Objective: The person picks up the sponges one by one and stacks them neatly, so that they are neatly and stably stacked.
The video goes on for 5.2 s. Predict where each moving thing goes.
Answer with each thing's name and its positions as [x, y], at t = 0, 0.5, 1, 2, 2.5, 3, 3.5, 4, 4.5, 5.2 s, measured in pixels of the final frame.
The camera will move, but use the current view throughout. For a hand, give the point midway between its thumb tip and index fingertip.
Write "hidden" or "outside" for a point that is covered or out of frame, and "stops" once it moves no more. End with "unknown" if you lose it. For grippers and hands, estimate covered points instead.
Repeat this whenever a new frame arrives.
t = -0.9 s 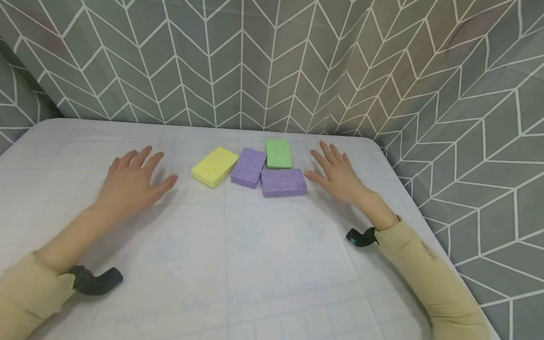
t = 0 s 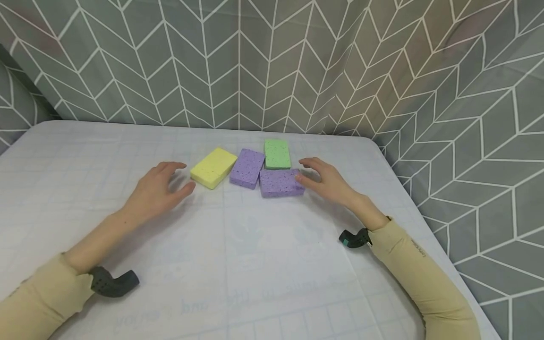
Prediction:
left hand: [184, 174] [186, 179] [188, 180] [194, 183] [197, 185] [199, 186] [200, 187] [200, 187] [203, 188] [204, 189]
right hand: [297, 170] [294, 177] stops

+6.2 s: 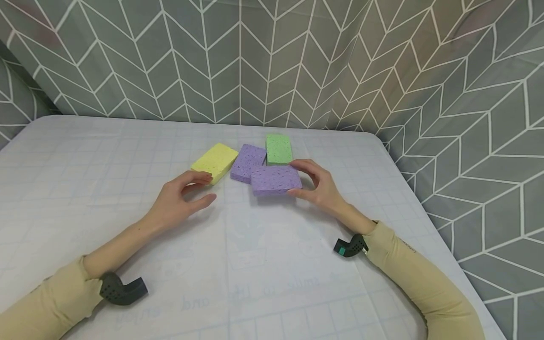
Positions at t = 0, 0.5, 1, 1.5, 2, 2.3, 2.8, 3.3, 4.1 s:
purple sponge: [275, 179] [270, 182] [268, 184] [263, 188] [258, 193] [256, 194] [254, 195] [253, 198] [252, 202]
left hand: [209, 188] [211, 190] [214, 192] [221, 195] [227, 197] [230, 199] [230, 199] [229, 201] [229, 204]
right hand: [289, 178] [284, 182] [280, 184] [276, 188] [271, 193] [268, 194] [267, 196] [265, 199] [263, 202]

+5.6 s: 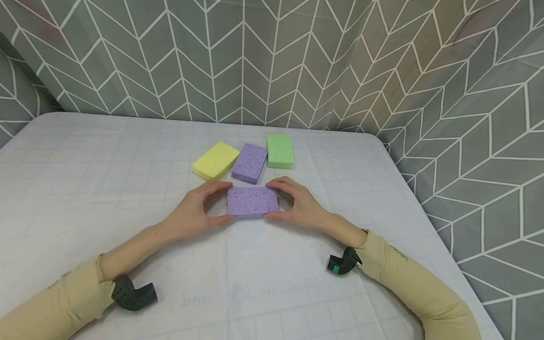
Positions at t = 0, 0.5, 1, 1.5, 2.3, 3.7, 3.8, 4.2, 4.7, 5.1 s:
right hand: [264, 203] [264, 203] [264, 202] [264, 201] [270, 191] [284, 166] [284, 164] [285, 160] [282, 158] [279, 157]

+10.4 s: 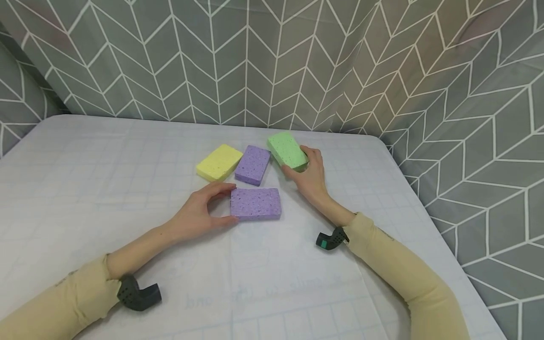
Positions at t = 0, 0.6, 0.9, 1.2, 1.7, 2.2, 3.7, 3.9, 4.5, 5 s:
green sponge: [287, 152] [287, 154] [285, 155] [283, 156] [281, 158] [278, 161] [270, 174] [269, 175] [268, 177] [265, 182]
right hand: [290, 156] [290, 159] [289, 159] [288, 160] [286, 162] [284, 165] [278, 176] [278, 176] [276, 179] [274, 182]

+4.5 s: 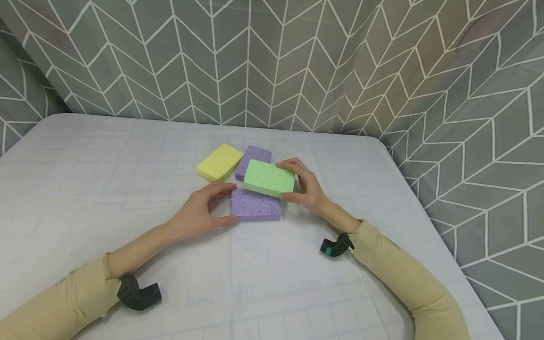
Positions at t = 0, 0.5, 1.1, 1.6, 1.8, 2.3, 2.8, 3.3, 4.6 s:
purple sponge: [256, 205] [256, 206] [255, 213] [256, 217] stops
green sponge: [269, 178] [267, 183] [262, 192] [261, 197] stops
right hand: [277, 180] [275, 183] [269, 190] [267, 195] [266, 196] [264, 198] [263, 197] [263, 197] [267, 200]

